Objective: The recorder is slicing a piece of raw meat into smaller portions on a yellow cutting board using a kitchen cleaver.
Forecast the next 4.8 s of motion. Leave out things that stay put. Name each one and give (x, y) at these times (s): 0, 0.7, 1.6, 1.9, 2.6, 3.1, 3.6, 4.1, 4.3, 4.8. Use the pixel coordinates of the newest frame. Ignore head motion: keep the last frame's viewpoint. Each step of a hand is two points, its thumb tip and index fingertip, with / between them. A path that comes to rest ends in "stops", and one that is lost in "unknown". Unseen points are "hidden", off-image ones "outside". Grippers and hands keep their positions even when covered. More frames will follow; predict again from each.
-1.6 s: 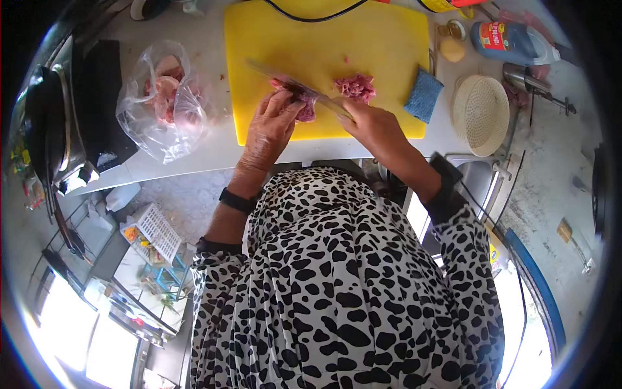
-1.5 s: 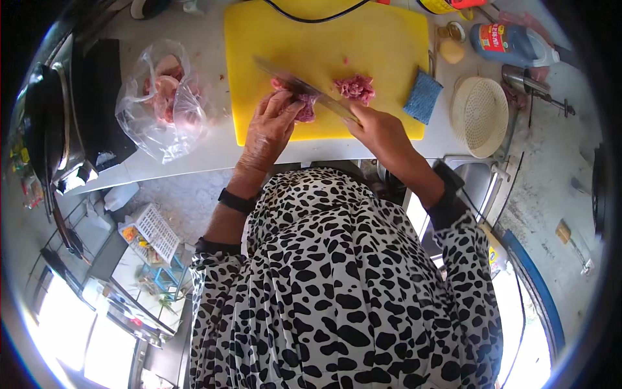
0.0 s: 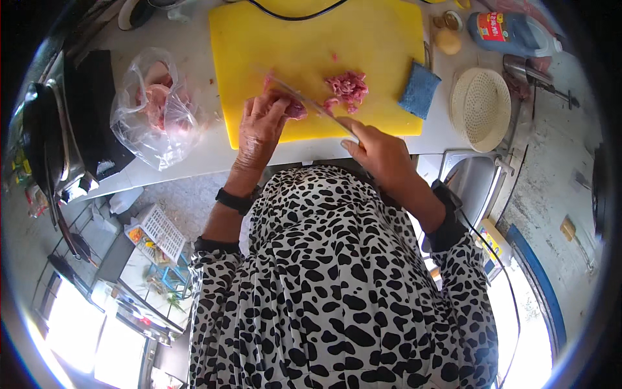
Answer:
steel kitchen cleaver: (311, 104) (264, 96) (322, 78) (325, 93) (330, 70) (302, 91) (293, 82) (316, 74) (307, 92) (272, 59)
chunk of raw meat: (289, 104) (284, 106) (283, 94) (284, 92) (286, 92) (293, 90) stops
left hand: (283, 118)/(289, 100) (277, 121)/(289, 104) (275, 92)/(269, 75) (289, 112)/(288, 95) (279, 117)/(288, 101) (295, 102)/(300, 87) (295, 101)/(298, 87) (289, 103)/(295, 87) (295, 102)/(295, 86) (297, 102)/(300, 84)
right hand: (346, 142)/(346, 115) (321, 107)/(318, 94) (359, 125)/(361, 108) (360, 145)/(360, 125) (363, 127)/(364, 107) (344, 151)/(348, 122) (331, 137)/(332, 109) (344, 125)/(345, 100) (349, 147)/(349, 120) (312, 102)/(312, 79)

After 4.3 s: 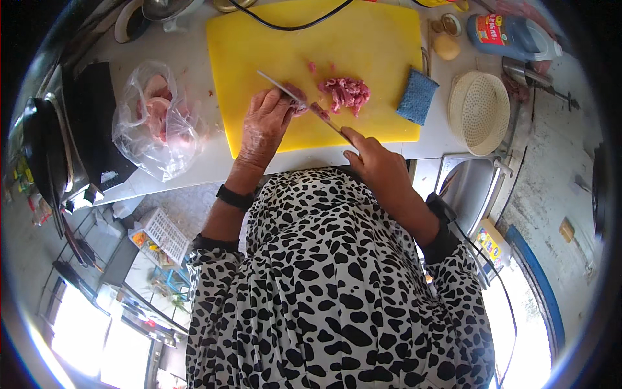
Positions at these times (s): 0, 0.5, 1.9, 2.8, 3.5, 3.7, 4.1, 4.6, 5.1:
steel kitchen cleaver: (303, 103) (267, 70) (257, 87) (290, 111) (319, 73) (301, 101) (282, 99) (317, 68) (321, 89)
chunk of raw meat: (291, 100) (290, 98) (283, 102) (284, 103) (286, 106) (288, 106) (283, 109) (280, 112) (281, 115)
left hand: (292, 112)/(292, 96) (294, 111)/(297, 94) (285, 119)/(290, 105) (286, 118)/(289, 105) (279, 120)/(287, 107) (280, 121)/(289, 108) (285, 122)/(291, 110) (279, 122)/(277, 111) (279, 119)/(279, 110)
right hand: (346, 156)/(346, 129) (309, 112)/(308, 89) (305, 129)/(303, 103) (339, 160)/(335, 132) (349, 125)/(353, 103) (342, 142)/(342, 117) (321, 133)/(319, 112) (343, 119)/(351, 106) (348, 137)/(352, 119)

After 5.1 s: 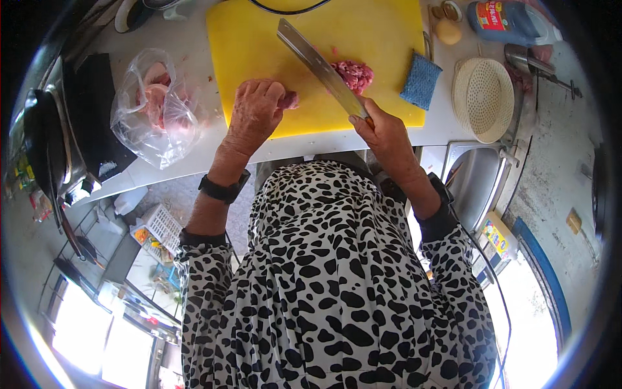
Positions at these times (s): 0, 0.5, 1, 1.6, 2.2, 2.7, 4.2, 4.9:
steel kitchen cleaver: (324, 71) (328, 66) (306, 88) (299, 89) (302, 76) (310, 86) (305, 94) (278, 74)
left hand: (282, 102)/(281, 93) (285, 91)/(278, 67) (293, 99)/(295, 83) (301, 101)/(304, 83) (295, 96)/(296, 85) (286, 91)/(285, 82) (285, 94)/(289, 83) (286, 92)/(295, 80)
right hand: (352, 118)/(356, 101) (355, 120)/(360, 101) (346, 140)/(347, 116) (338, 143)/(341, 119) (334, 115)/(339, 100) (346, 133)/(346, 108) (339, 150)/(343, 124) (314, 126)/(317, 104)

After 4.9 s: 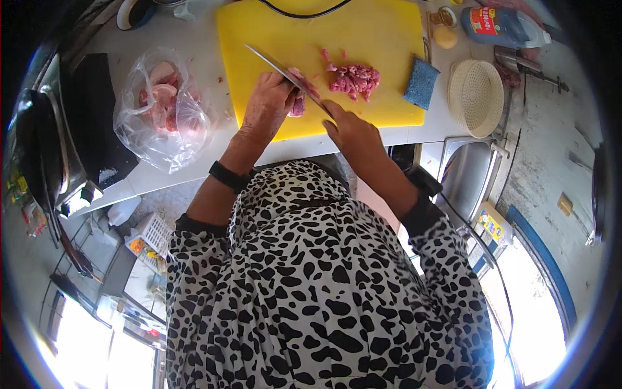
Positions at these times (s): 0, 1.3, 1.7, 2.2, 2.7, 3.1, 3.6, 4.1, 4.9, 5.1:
steel kitchen cleaver: (288, 77) (310, 101) (317, 99) (271, 64) (327, 65) (333, 71) (314, 85) (290, 96) (316, 59) (303, 76)
chunk of raw meat: (294, 98) (294, 102) (292, 102) (292, 103) (295, 100) (279, 89) (282, 92) (278, 97) stops
left hand: (295, 95)/(303, 83) (289, 102)/(296, 90) (286, 104)/(293, 94) (287, 107)/(293, 95) (298, 114)/(296, 89) (267, 107)/(286, 97) (280, 101)/(288, 88) (280, 102)/(286, 90) (276, 102)/(285, 88) (274, 102)/(281, 88)
right hand: (324, 127)/(326, 106) (356, 153)/(355, 126) (356, 146)/(354, 122) (313, 103)/(316, 89) (358, 118)/(361, 97) (360, 124)/(363, 104) (338, 142)/(342, 117) (319, 158)/(325, 131) (326, 111)/(334, 97) (328, 130)/(334, 109)

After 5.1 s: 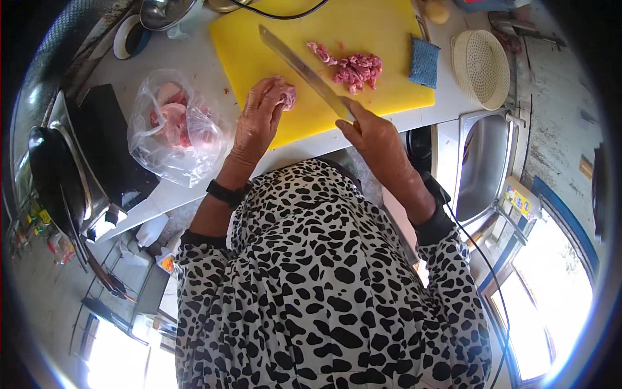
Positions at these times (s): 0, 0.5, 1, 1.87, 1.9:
steel kitchen cleaver: (306, 73) (288, 91) (281, 80) (293, 86) (292, 87)
right hand: (340, 124)/(342, 101) (333, 147)/(335, 118) (325, 132)/(325, 107) (337, 133)/(335, 106) (338, 134)/(336, 107)

